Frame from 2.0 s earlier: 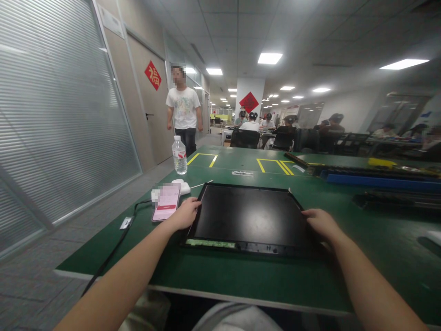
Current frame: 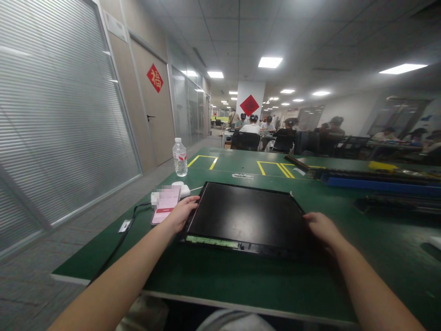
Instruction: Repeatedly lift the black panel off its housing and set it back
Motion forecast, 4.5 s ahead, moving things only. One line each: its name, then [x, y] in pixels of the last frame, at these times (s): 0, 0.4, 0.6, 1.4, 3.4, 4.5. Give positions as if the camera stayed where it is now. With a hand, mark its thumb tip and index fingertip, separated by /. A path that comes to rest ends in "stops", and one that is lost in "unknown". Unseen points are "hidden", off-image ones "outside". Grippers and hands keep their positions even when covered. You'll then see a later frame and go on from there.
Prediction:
flat black display panel: [248, 214] [247, 214] [247, 214] [247, 212] [331, 203] [331, 206]
left hand: [200, 206]/[200, 198] [205, 205]/[199, 197] [205, 207]/[202, 199] [208, 206]/[207, 201] [196, 216]/[207, 207] [193, 218]/[209, 210]
right hand: [309, 226]/[301, 220] [308, 226]/[300, 220] [309, 226]/[300, 220] [308, 223]/[300, 217] [356, 210]/[364, 211] [342, 214]/[349, 214]

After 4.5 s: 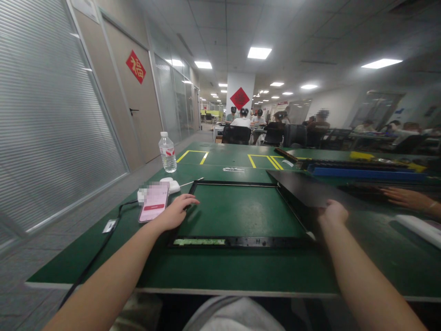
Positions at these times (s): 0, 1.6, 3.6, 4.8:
flat black display panel: [316, 194] [312, 195] [254, 191] [230, 195]
left hand: [184, 214]/[199, 205] [186, 212]/[200, 206] [181, 188]/[190, 185] [181, 189]/[186, 179]
right hand: [325, 200]/[331, 200] [317, 204]/[324, 202] [311, 194]/[314, 191] [293, 200]/[290, 194]

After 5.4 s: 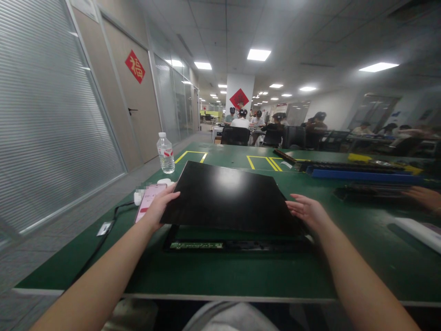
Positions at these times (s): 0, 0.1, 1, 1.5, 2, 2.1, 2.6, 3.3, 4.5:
flat black display panel: [231, 196] [231, 196] [239, 204] [240, 203] [239, 204] [239, 204] [239, 205] [240, 204] [241, 210]
left hand: [183, 193]/[186, 181] [184, 194]/[187, 182] [193, 205]/[194, 194] stops

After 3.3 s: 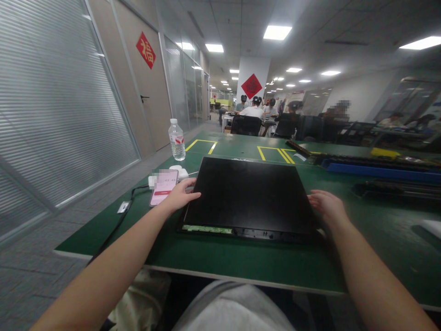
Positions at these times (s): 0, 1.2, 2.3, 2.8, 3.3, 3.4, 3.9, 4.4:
right hand: [310, 197]/[312, 192] [309, 198]/[308, 195] [309, 198]/[307, 196] [309, 197]/[308, 196] [307, 198]/[305, 196] [306, 200]/[304, 197] [304, 202]/[300, 199] [302, 203]/[297, 199]

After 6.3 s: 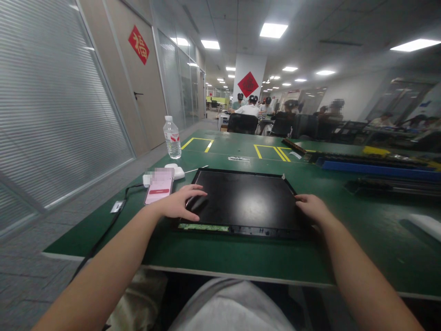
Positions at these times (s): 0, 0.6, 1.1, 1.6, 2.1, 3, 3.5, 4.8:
left hand: [197, 220]/[207, 196] [197, 221]/[211, 198] [197, 221]/[211, 199] [196, 194]/[200, 185] [190, 193]/[198, 179] [194, 188]/[191, 178] [199, 184]/[197, 178] [199, 187]/[202, 173]

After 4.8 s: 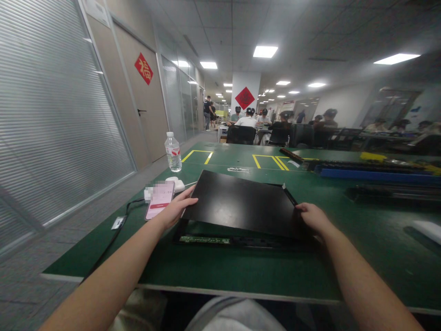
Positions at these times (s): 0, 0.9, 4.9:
flat black display panel: [241, 202] [243, 200] [322, 195]
left hand: [199, 200]/[202, 185] [199, 200]/[202, 183] [204, 215]/[204, 206]
right hand: [297, 215]/[293, 210] [299, 209]/[296, 204] [326, 201]/[332, 202]

